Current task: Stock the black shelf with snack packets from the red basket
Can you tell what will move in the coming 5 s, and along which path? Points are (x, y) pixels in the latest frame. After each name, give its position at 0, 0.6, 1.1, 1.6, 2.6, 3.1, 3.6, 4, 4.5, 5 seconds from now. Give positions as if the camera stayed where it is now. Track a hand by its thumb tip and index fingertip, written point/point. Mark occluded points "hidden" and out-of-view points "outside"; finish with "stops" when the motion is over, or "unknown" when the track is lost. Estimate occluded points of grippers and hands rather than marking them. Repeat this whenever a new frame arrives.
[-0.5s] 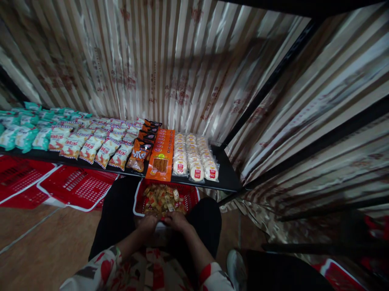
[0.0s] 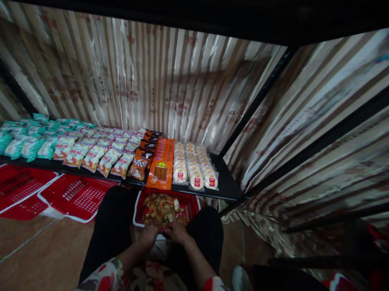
right hand: (166, 232)/(166, 233) (170, 226)/(169, 230) (197, 168)/(194, 170) (186, 153)/(185, 148) (179, 150)/(179, 146) (183, 152)/(183, 147) (182, 152)/(183, 148) (184, 151)/(184, 147) (212, 152)/(214, 149) (211, 158)/(212, 158)

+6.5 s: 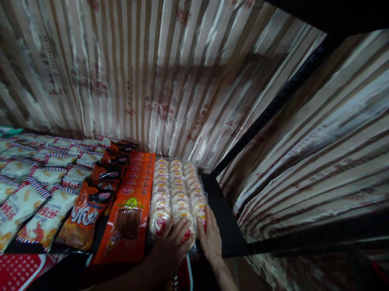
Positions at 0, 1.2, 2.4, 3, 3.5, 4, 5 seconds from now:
left hand: (187, 252)/(193, 237) (190, 255)/(197, 237) (157, 161)/(158, 163) (160, 157)/(161, 158) (160, 156)/(160, 157) (161, 155)/(161, 157) (158, 159)/(158, 159)
right hand: (200, 220)/(206, 206) (203, 219)/(208, 206) (181, 161)/(176, 161) (168, 157)/(165, 157) (168, 157)/(165, 158) (169, 156)/(166, 156) (169, 161)/(166, 162)

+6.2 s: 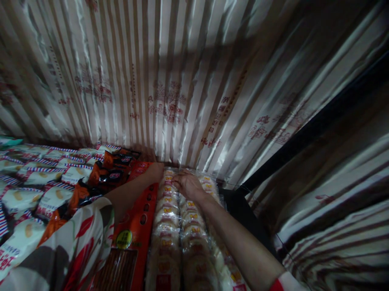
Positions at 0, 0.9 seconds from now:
left hand: (161, 173)/(162, 174) (158, 182)/(161, 185)

